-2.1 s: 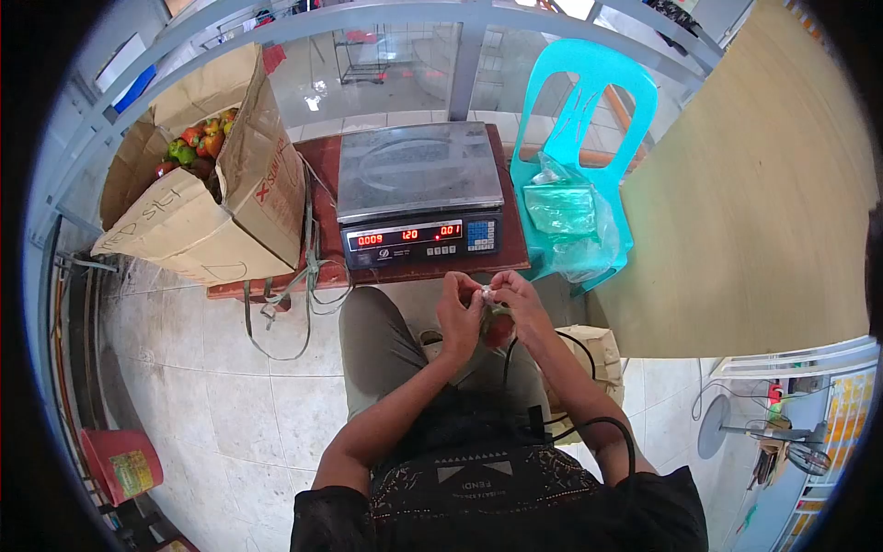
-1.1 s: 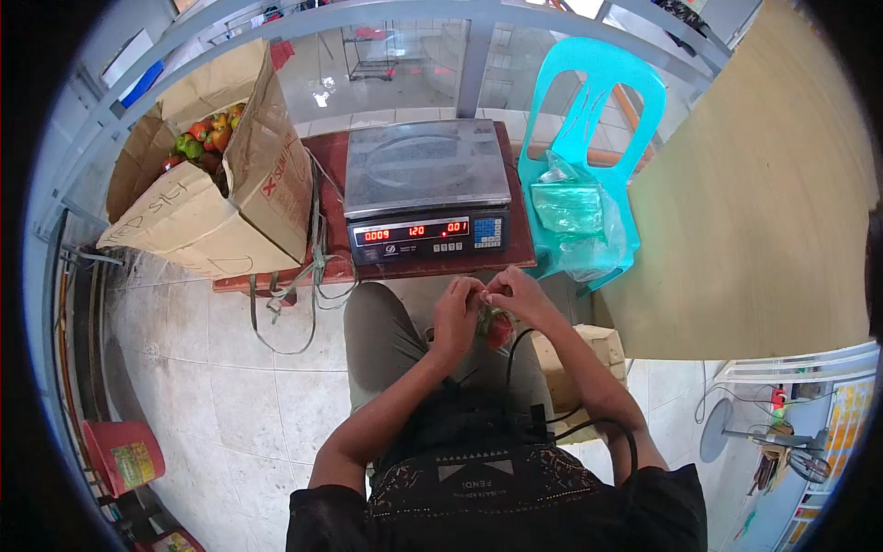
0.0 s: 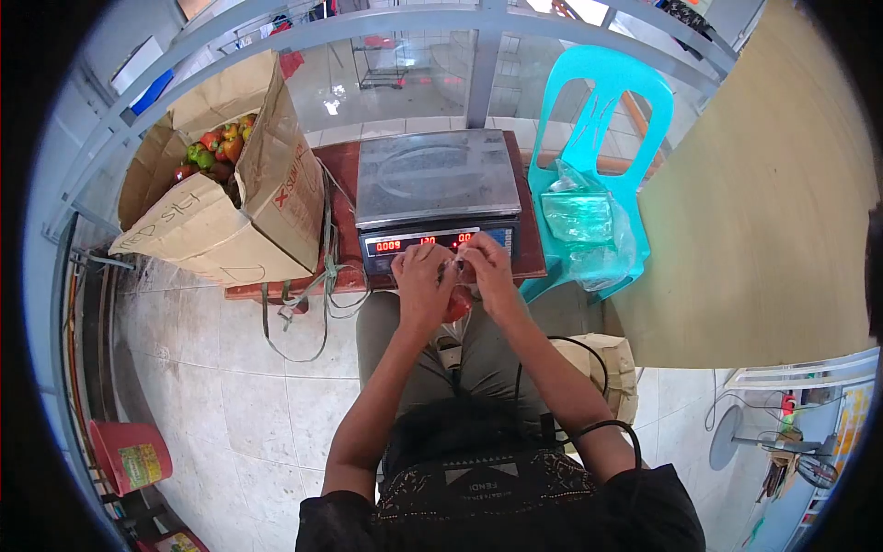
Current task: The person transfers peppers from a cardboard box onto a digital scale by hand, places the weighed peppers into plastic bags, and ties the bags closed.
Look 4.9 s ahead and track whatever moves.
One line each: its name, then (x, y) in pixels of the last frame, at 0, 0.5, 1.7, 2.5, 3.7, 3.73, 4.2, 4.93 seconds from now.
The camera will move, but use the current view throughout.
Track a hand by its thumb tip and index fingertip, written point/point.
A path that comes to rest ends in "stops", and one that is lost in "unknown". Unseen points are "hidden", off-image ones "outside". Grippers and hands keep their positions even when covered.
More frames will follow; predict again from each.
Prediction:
clear bag of peppers: (457, 299) (445, 284) (444, 277) (614, 269) (549, 391) (548, 391) (549, 393) hidden
left hand: (453, 266)/(451, 259) (441, 254)/(441, 245) (403, 244)/(417, 243) (417, 257)/(423, 256) (376, 319)/(370, 315) (376, 318)/(370, 315) (373, 320)/(368, 315) (155, 192)/(165, 196)
right hand: (464, 247)/(465, 254) (448, 241)/(454, 263) (484, 262)/(455, 258) (640, 261)/(619, 247) (554, 373)/(548, 375) (553, 374)/(547, 376) (549, 378)/(541, 381) (609, 250)/(604, 252)

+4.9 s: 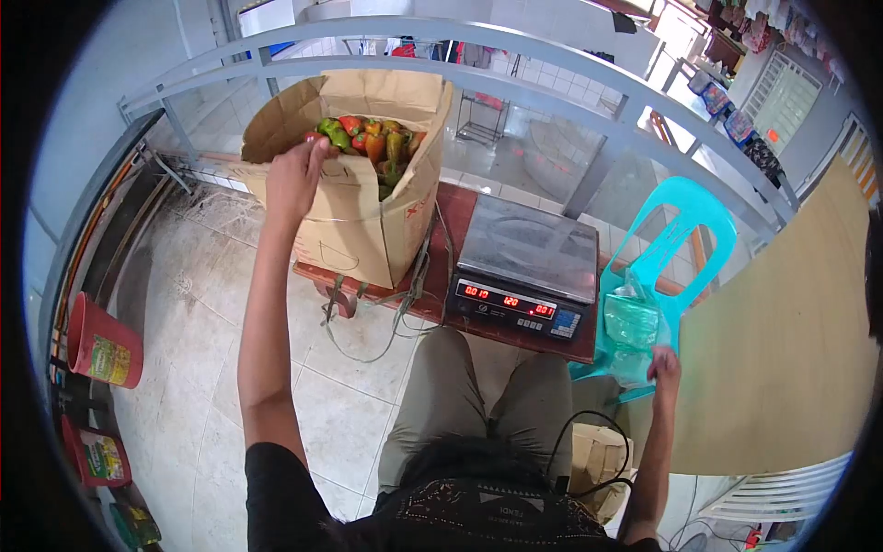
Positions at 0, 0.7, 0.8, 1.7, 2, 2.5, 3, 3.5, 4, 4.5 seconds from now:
dark orange-red pepper: hidden hidden hidden hidden hidden hidden (594, 193) (554, 248) (568, 235) (549, 232)
yellow-green pepper: hidden hidden hidden hidden hidden (380, 96) (577, 210) (575, 243) (557, 245) (535, 246)
left hand: (324, 142)/(322, 151) (339, 176)/(334, 175) (350, 175)/(343, 169) (390, 139)/(384, 133) (389, 137)/(384, 138) (391, 105)/(379, 104) (571, 216)/(585, 168) (337, 143)/(327, 144) (330, 180)/(337, 142) (341, 161)/(334, 145)
right hand: (657, 353)/(652, 353) (409, 192)/(401, 162) (423, 203)/(410, 169) (448, 232)/(437, 193) (448, 231)/(435, 194) (446, 203)/(443, 159) (582, 188)/(571, 172) (573, 230)/(559, 230) (542, 247)/(559, 240) (529, 253)/(541, 238)

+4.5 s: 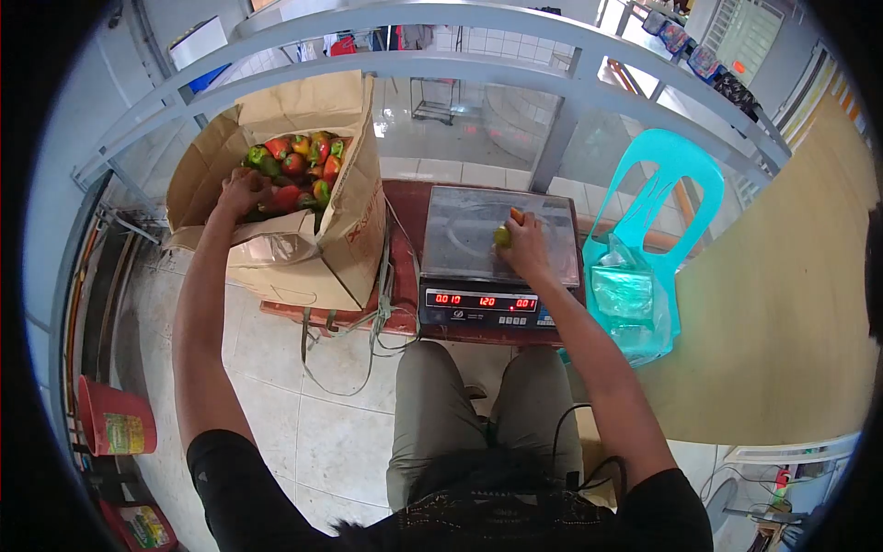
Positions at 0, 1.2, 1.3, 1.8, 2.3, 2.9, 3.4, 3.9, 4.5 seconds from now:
yellow-green pepper: (502, 237) (506, 257) stops
olive green pepper: hidden hidden hidden (444, 169) (485, 222) (495, 232) stops
curved yellow pepper: hidden hidden hidden (403, 179) (470, 223) (479, 230) (484, 239) stops
small green and orange pepper: hidden hidden hidden (437, 148) (468, 215) (472, 216) (478, 224) stops
left hand: (273, 193)/(263, 176) (213, 171)/(211, 169) (185, 162)/(191, 161) (451, 187)/(420, 172) (495, 237)/(474, 223) (498, 243)/(481, 227) (496, 231)/(488, 219) (436, 302)/(435, 297) (454, 351)/(451, 347)
right hand: (497, 247)/(507, 227) (592, 313)/(591, 310) (587, 328)/(586, 330) (616, 337)/(617, 334) (625, 330)/(628, 327) (643, 325)/(642, 326) (622, 313)/(628, 303) (616, 315)/(620, 310) (625, 294)/(634, 283)

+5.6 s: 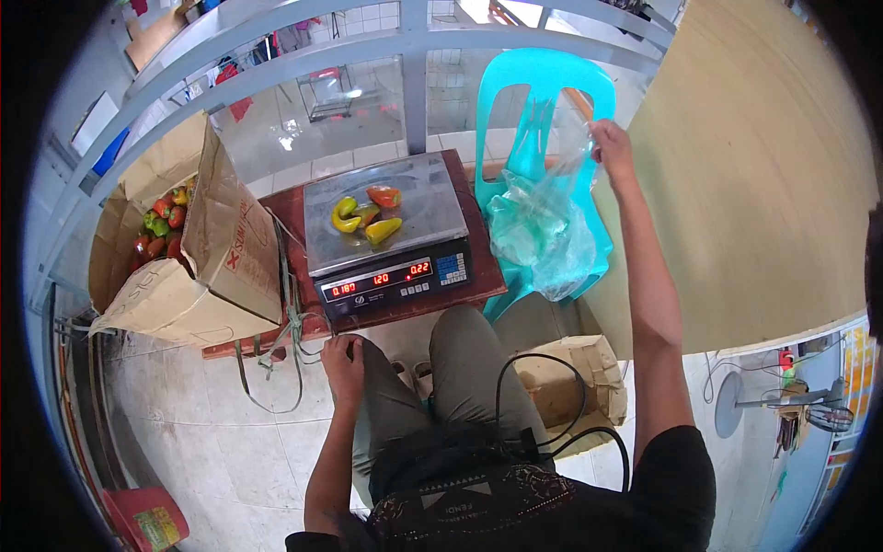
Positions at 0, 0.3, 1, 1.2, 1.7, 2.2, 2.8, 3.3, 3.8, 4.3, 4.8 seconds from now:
curved yellow pepper: (342, 224) (342, 224) (342, 224) (336, 215) (127, 160) (154, 191) (182, 219) stops
small green and orange pepper: (345, 207) (345, 207) (345, 207) (333, 199) (132, 145) (218, 178) (338, 224) (331, 226) (331, 226) (337, 220) (156, 165)
empty clear plastic bag: (570, 155) (434, 251) (460, 341) (459, 338) (442, 337) (443, 341) (464, 335) (466, 331) (454, 366) (445, 351) (427, 348)
left hand: (358, 342)/(357, 340) (368, 318)/(406, 311) (338, 234)/(337, 214) (336, 225)/(329, 210) (139, 164)/(123, 159) (203, 218)/(204, 214) (348, 233)/(331, 223) (361, 264)/(337, 232) (430, 366)/(427, 343) (340, 229)/(327, 214) (151, 185)/(131, 172)
right hand: (588, 127)/(588, 139) (441, 260)/(437, 257) (472, 342)/(477, 338) (475, 337)/(481, 335) (449, 330)/(456, 327) (451, 331)/(455, 328) (477, 325)/(484, 325) (483, 327)/(491, 328) (453, 335)/(463, 341) (454, 327)/(462, 325) (431, 319)/(441, 319)

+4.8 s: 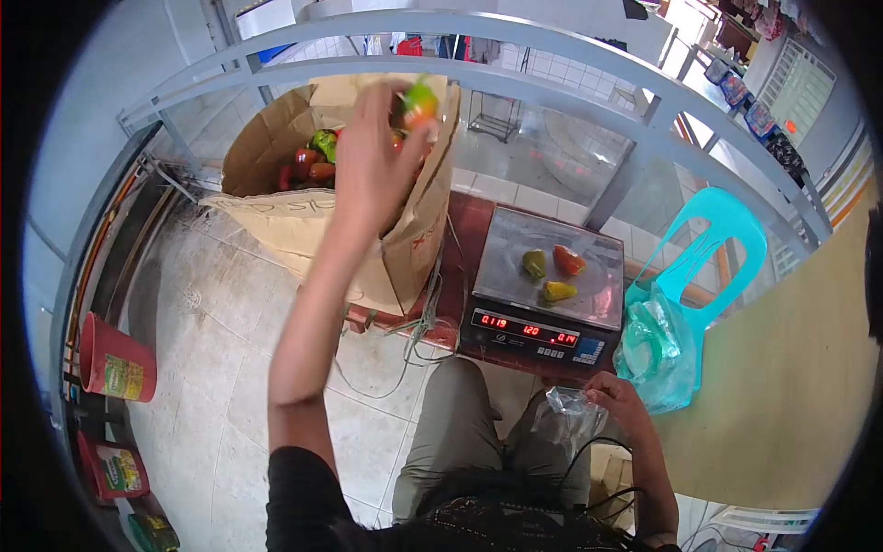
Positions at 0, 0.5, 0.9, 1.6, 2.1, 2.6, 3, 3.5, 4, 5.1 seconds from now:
small green and orange pepper: (419, 105) (422, 133) (422, 133) (422, 133) hidden hidden hidden hidden hidden hidden
bright red pointed pepper: hidden hidden hidden (322, 130) (541, 270) (572, 274) stops
empty clear plastic bag: (568, 417) (563, 418) (549, 433) (567, 429) (577, 436) (581, 425) (571, 446) (564, 446) (568, 411) (548, 417)
left hand: (430, 127)/(409, 93) (340, 230)/(333, 236) (331, 229)/(328, 229) (331, 146)/(334, 139) (539, 283)/(531, 275) (578, 286)/(578, 270) (554, 441)/(558, 428) (560, 411)/(555, 417) (559, 387)/(542, 402) (544, 413)/(542, 393)
right hand: (588, 395)/(591, 398) (579, 396)/(582, 397) (555, 415)/(558, 412) (579, 419)/(582, 420) (587, 429)/(589, 430) (596, 424)/(595, 426) (576, 418)/(570, 427) (575, 419)/(570, 426) (592, 399)/(591, 409) (567, 406)/(569, 398)

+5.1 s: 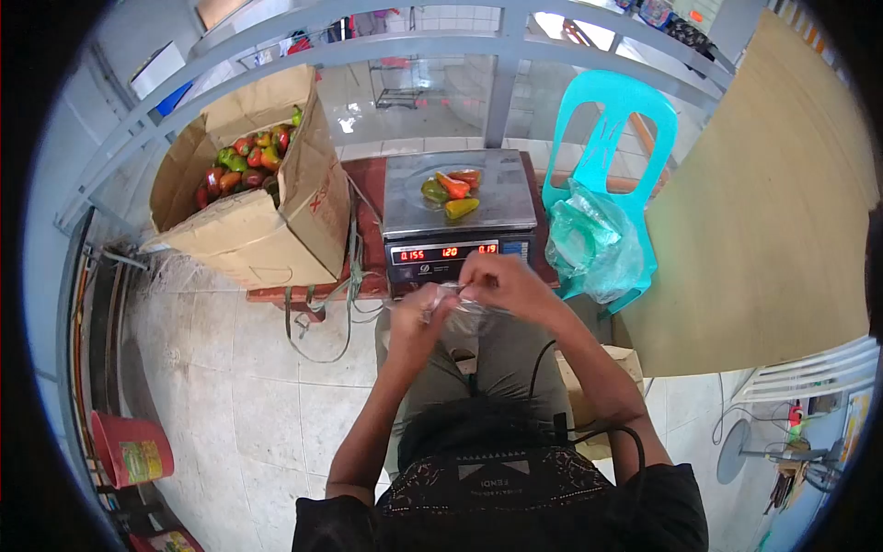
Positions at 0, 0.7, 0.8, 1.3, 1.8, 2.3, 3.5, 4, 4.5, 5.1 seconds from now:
empty clear plastic bag: (459, 310) (470, 268) (472, 267) (483, 297) (484, 279) (495, 284) (499, 290) (491, 280) (483, 281) (474, 265)
left hand: (458, 309)/(450, 292) (438, 272)/(441, 280) (439, 269)/(443, 276) (476, 258)/(470, 241) (473, 248)/(476, 254) (480, 251)/(477, 261) (478, 253)/(478, 250) (485, 248)/(481, 260) (477, 246)/(478, 257) (430, 243)/(435, 242)
right hand: (468, 291)/(470, 285) (509, 260)/(508, 269) (511, 259)/(512, 267) (494, 265)/(501, 272) (498, 271)/(503, 282) (499, 260)/(498, 275) (507, 251)/(509, 264) (492, 258)/(497, 257) (494, 257)/(499, 261) (522, 244)/(521, 254)

